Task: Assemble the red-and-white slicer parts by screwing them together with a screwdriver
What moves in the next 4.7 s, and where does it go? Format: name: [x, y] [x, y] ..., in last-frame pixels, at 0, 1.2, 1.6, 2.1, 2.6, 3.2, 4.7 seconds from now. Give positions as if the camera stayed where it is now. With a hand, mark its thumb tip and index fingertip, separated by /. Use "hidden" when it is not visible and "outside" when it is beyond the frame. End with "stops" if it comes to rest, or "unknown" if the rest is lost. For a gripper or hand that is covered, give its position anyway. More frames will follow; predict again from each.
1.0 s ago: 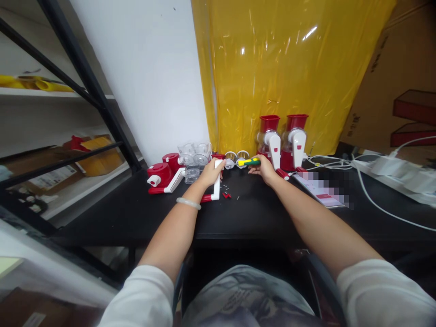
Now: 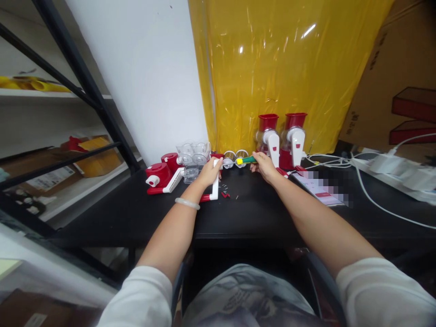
white crank handle with red grip: [215, 183] [216, 181] [220, 163] [210, 160] [208, 160] [206, 160] [214, 169]
left hand: [223, 159]/[221, 165] [226, 160]/[222, 160] [232, 167]/[222, 153] [225, 164]/[211, 150] [221, 162]/[208, 150] [220, 163]/[207, 150] [226, 163]/[218, 154]
right hand: [252, 151]/[253, 158] [254, 151]/[253, 162] [261, 144]/[257, 154] [261, 149]/[258, 148] [256, 148]/[254, 148] [252, 143]/[251, 149] [250, 148]/[253, 157]

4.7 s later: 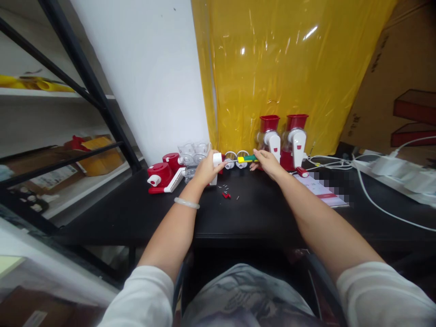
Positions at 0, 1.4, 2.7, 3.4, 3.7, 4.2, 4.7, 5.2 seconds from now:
white crank handle with red grip: [215, 169] [214, 177] [215, 178] stops

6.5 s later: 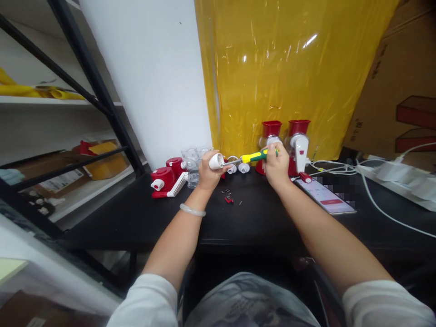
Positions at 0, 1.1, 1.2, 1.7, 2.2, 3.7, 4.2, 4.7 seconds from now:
right hand: [270, 144]/[265, 151] [269, 147]/[260, 150] [265, 147]/[259, 152] [261, 145]/[258, 159] [262, 148]/[257, 145] [273, 155]/[270, 147] [272, 158]/[269, 149] [267, 155]/[264, 149]

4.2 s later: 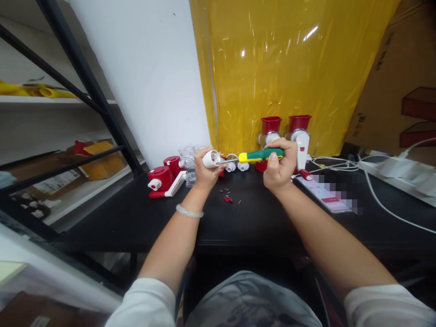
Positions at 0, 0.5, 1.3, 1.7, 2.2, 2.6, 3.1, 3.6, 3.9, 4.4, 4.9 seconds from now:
green and yellow screwdriver: [247, 157] [245, 157] [242, 159] [241, 156] [238, 158] [239, 159] [243, 161] [253, 162] [253, 173] [248, 179] [250, 179]
white crank handle with red grip: [211, 161] [209, 162] [208, 162] [208, 160] [206, 160] [206, 161] [210, 165] [206, 183] [205, 192] [204, 199] [203, 205]
left hand: [227, 168]/[209, 151] [226, 168]/[208, 151] [223, 170]/[207, 152] [222, 167]/[207, 149] [220, 167]/[205, 150] [220, 161]/[206, 148] [224, 167]/[211, 154] [222, 168]/[215, 167] [220, 177]/[212, 177] [221, 185]/[215, 183] [228, 191]/[228, 189]
right hand: [272, 156]/[268, 146] [267, 153]/[263, 147] [255, 149]/[258, 156] [261, 154]/[257, 145] [255, 150]/[255, 151] [256, 148]/[260, 160] [258, 145]/[259, 160] [262, 147]/[264, 154] [262, 156]/[264, 164] [256, 161]/[259, 169] [256, 162]/[258, 169]

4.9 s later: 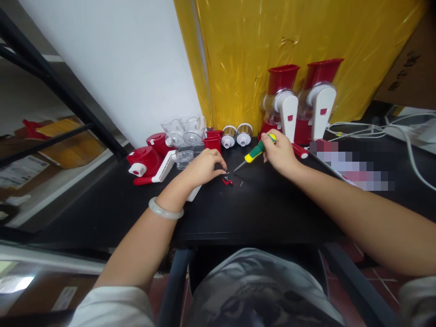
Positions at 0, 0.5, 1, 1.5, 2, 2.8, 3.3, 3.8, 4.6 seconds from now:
green and yellow screwdriver: [251, 156] [252, 157] [250, 158] [250, 160] [249, 161] [249, 162] [249, 161] [256, 149] [258, 149]
small metal screw: hidden hidden hidden hidden hidden hidden [228, 176] [231, 167] [232, 167]
left hand: [225, 172]/[225, 170] [227, 172]/[229, 173] [228, 171]/[229, 173] [228, 171]/[228, 173] [226, 173]/[226, 174] [227, 176]/[227, 177] [228, 177]/[227, 179] [230, 168]/[229, 169] [232, 167]/[230, 167]
right hand: [259, 134]/[263, 143] [259, 134]/[263, 143] [258, 135]/[262, 144] [256, 137]/[261, 145] [255, 138]/[260, 147] [254, 139]/[260, 148] [255, 138]/[259, 147] [273, 124]/[268, 134] [277, 120]/[276, 134]

